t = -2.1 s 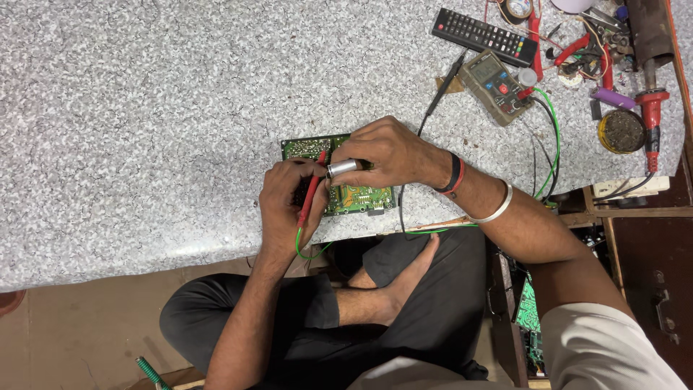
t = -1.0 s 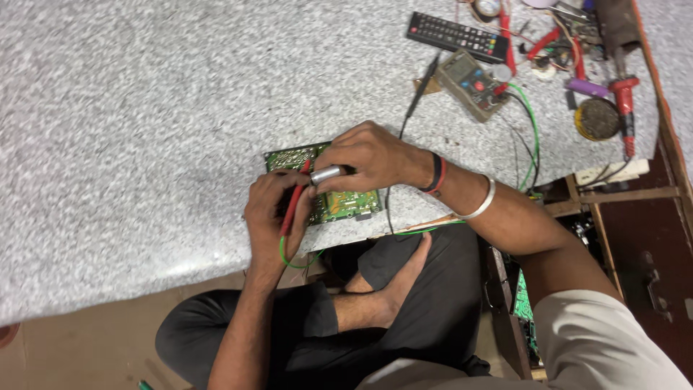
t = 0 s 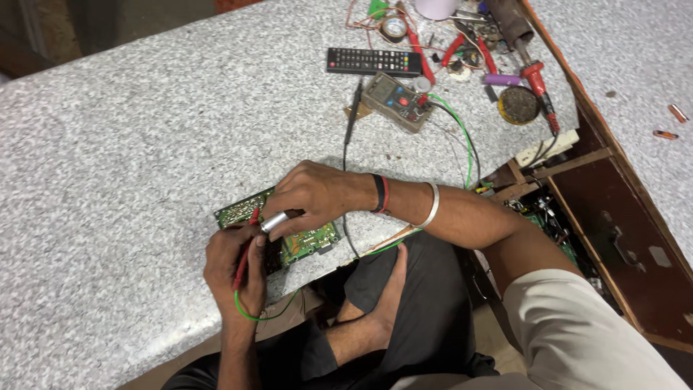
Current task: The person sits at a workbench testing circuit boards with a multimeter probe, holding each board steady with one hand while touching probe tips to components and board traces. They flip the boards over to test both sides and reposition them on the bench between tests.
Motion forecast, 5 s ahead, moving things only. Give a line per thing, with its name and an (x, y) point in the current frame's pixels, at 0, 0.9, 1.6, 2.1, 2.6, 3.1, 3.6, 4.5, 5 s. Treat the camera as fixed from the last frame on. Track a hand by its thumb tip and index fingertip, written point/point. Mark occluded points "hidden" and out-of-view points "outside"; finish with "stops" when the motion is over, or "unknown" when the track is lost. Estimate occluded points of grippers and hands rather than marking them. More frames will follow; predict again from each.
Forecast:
red multimeter probe with green lead: (246, 249) (251, 245) (250, 244) (201, 226) (205, 227) stops
small silver cylindrical tool: (275, 221) (279, 214) (281, 209) (280, 170) (280, 207) stops
left hand: (259, 237)/(256, 232) (267, 234)/(259, 226) (262, 233)/(254, 225) (207, 234)/(192, 206) (205, 235)/(199, 206) (210, 234)/(202, 205) stops
right hand: (277, 240)/(269, 221) (282, 232)/(271, 214) (283, 224)/(268, 210) (282, 180)/(268, 168) (288, 219)/(270, 209) (290, 218)/(268, 209) (291, 214)/(268, 207) stops

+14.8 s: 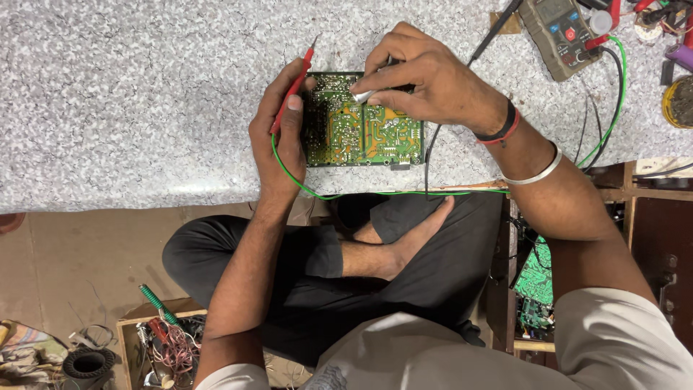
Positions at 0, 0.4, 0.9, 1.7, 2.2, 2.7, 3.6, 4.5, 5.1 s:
small silver cylindrical tool: (367, 94) (366, 100) (367, 99) (371, 99) (370, 98) (369, 101) (368, 101) (369, 99) (384, 61)
right hand: (372, 106)/(357, 94) (374, 111)/(358, 99) (374, 112)/(359, 96) (375, 116)/(361, 98) (376, 113)/(361, 97) (374, 118)/(361, 100) (374, 117)/(359, 98) (373, 116)/(359, 96) (378, 76)/(360, 44)

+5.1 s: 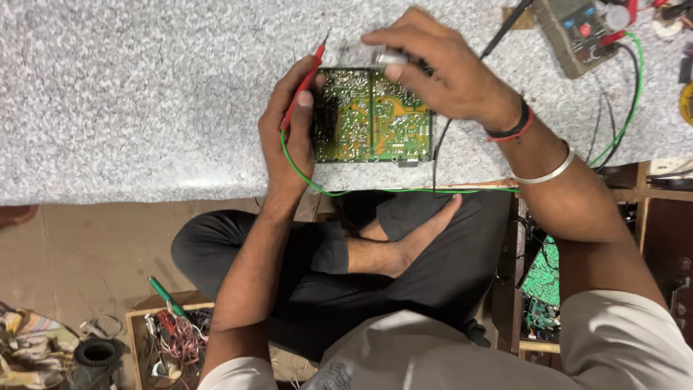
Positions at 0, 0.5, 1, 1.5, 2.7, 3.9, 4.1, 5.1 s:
small silver cylindrical tool: (393, 57) (406, 41) (389, 40) (390, 47) (389, 78) (417, 66) (418, 67) (394, 83)
right hand: (387, 72)/(369, 39) (402, 53)/(396, 34) (361, 100)/(372, 27) (357, 105)/(371, 37) (384, 98)/(383, 74) (387, 75)/(401, 72) (387, 78)/(402, 73) (386, 103)/(386, 83)

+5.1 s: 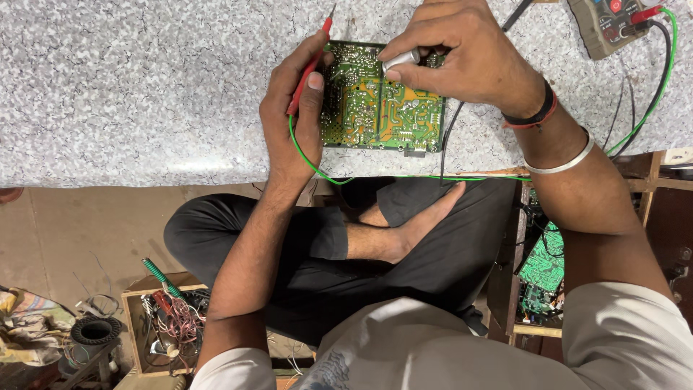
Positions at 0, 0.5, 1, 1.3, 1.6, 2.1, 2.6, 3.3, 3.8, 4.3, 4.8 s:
green circuit board: (382, 96) (383, 95) (383, 95) (382, 95) (383, 96) (382, 96) (383, 96) (372, 81) (364, 75) stops
red multimeter probe with green lead: (311, 65) (311, 65) (305, 62) (310, 64) (311, 66) (311, 67) (326, 61) (307, 60) stops
small silver cylindrical tool: (403, 60) (401, 60) (415, 54) (431, 56) (423, 68) (412, 70) (436, 42) (434, 72) (419, 69) stops
left hand: (315, 75)/(318, 36) (318, 75)/(318, 34) (328, 77)/(311, 39) (341, 84)/(315, 41) (338, 85)/(315, 41) (337, 84)/(316, 41) (384, 124)/(326, 31) (376, 118)/(295, 34) (353, 95)/(289, 34) stops
right hand: (394, 82)/(395, 59) (395, 82)/(393, 57) (408, 71)/(401, 54) (418, 75)/(408, 57) (417, 87)/(401, 65) (408, 86)/(394, 67) (421, 59)/(419, 37) (425, 96)/(411, 72) (415, 87)/(404, 70) (418, 90)/(403, 73) (421, 91)/(404, 72)

